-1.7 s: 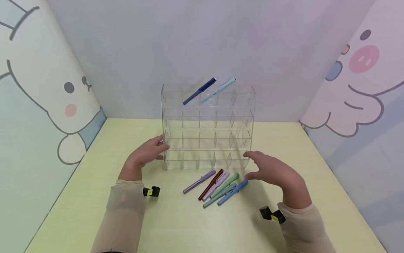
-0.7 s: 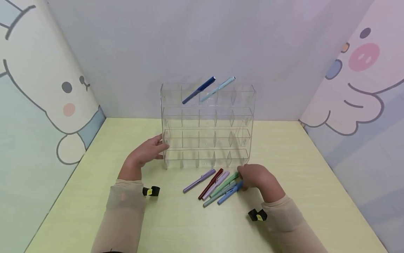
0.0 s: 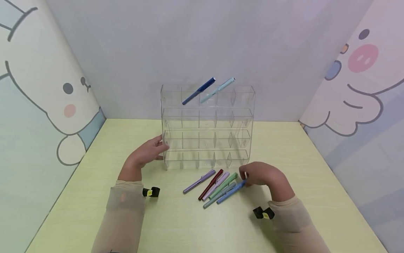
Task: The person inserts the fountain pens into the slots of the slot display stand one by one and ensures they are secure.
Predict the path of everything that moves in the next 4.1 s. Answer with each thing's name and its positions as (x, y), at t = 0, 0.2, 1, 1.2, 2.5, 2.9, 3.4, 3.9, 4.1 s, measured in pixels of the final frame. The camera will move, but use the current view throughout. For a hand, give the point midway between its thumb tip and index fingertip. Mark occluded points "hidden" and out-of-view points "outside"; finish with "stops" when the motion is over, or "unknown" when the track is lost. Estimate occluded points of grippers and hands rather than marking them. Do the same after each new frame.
medium blue fountain pen: (232, 192) (232, 191) (231, 183) (232, 180) (245, 147) (249, 139) (255, 131) (261, 110) (263, 98)
right hand: (247, 187) (247, 186) (242, 174) (243, 170) (259, 139) (265, 132) (273, 123) (283, 100) (285, 90)

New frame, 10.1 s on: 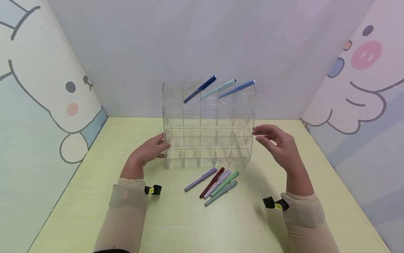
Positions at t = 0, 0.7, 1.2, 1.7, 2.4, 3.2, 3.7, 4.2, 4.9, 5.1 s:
light green fountain pen: (225, 183) (225, 183) (225, 183) (225, 183) (224, 184) (227, 181) (228, 169) (235, 148) (234, 136) (232, 132)
right hand: (258, 134) (240, 159) (237, 173) (236, 178) (238, 177) (238, 177) (236, 164) (246, 141) (249, 127) (248, 123)

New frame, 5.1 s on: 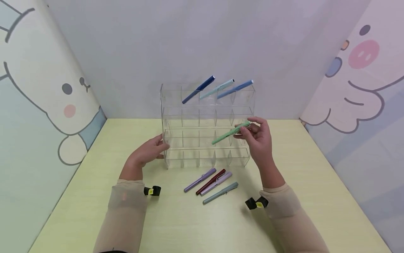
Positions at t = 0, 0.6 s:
light green fountain pen: (231, 133) (222, 106)
right hand: (246, 124) (238, 98)

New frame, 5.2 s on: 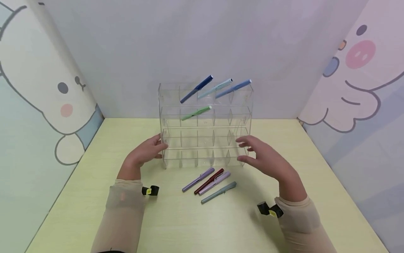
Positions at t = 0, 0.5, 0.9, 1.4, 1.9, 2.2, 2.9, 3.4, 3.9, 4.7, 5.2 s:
gray-green fountain pen: (219, 193) (219, 193) (219, 192) (218, 192) (219, 192) (218, 191) (221, 183) (224, 165) (231, 145) (239, 115) (237, 103)
right hand: (238, 151) (234, 182) (232, 189) (233, 186) (234, 189) (234, 186) (230, 177) (230, 156) (242, 134) (258, 108) (254, 95)

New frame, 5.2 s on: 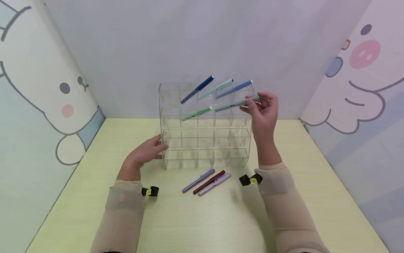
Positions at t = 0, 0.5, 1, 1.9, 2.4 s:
gray-green fountain pen: (237, 104) (228, 108) (218, 112) (215, 113) (215, 113)
right hand: (255, 96) (243, 99) (233, 104) (227, 105) (235, 103)

